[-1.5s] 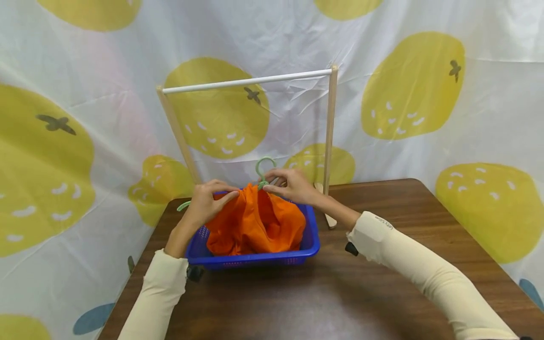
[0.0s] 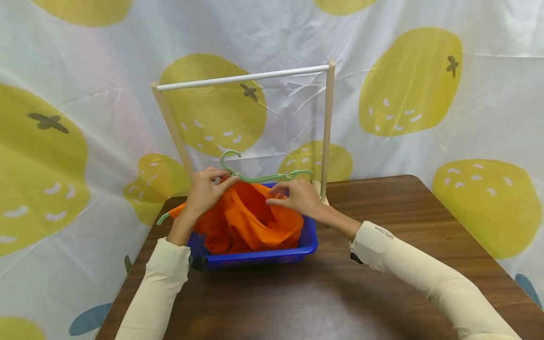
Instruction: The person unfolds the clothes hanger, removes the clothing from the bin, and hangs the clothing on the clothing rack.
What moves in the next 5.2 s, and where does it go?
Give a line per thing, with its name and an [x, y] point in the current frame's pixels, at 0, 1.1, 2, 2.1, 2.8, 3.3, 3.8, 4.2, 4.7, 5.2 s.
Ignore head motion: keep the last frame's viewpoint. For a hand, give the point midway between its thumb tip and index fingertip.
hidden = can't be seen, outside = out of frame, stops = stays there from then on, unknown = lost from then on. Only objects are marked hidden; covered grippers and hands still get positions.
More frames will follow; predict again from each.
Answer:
green clothes hanger: [235, 177] [214, 180] [216, 186] [218, 186] [229, 183] [229, 182] [233, 181] [238, 181] [230, 181] [236, 182]
left hand: [242, 178] [221, 183] [222, 188] [224, 187] [236, 183] [234, 182] [238, 182] [246, 182] [237, 182] [242, 184]
right hand: [272, 197] [301, 186] [289, 192] [286, 193] [263, 195] [265, 185] [277, 185] [259, 185] [274, 185] [273, 190]

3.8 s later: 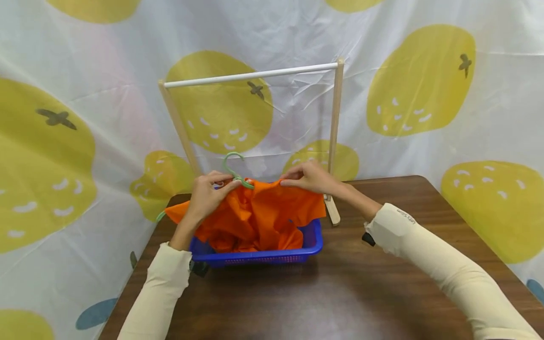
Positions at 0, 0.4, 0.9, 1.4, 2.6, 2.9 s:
orange shirt: [253, 215] [253, 216] [253, 215] [253, 215] [252, 210] [252, 201]
green clothes hanger: [239, 179] [244, 180] [236, 180] [242, 181] [249, 173] [246, 157]
left hand: [244, 181] [251, 181] [242, 181] [248, 182] [207, 200] [204, 188]
right hand: [283, 184] [265, 184] [280, 184] [279, 189] [285, 178] [289, 161]

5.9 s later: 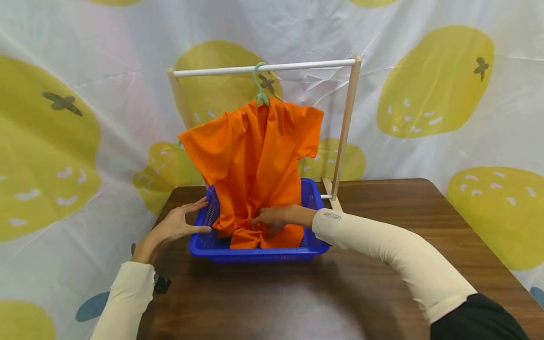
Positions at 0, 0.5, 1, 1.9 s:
right hand: [265, 231] [264, 226] [266, 223] [278, 215]

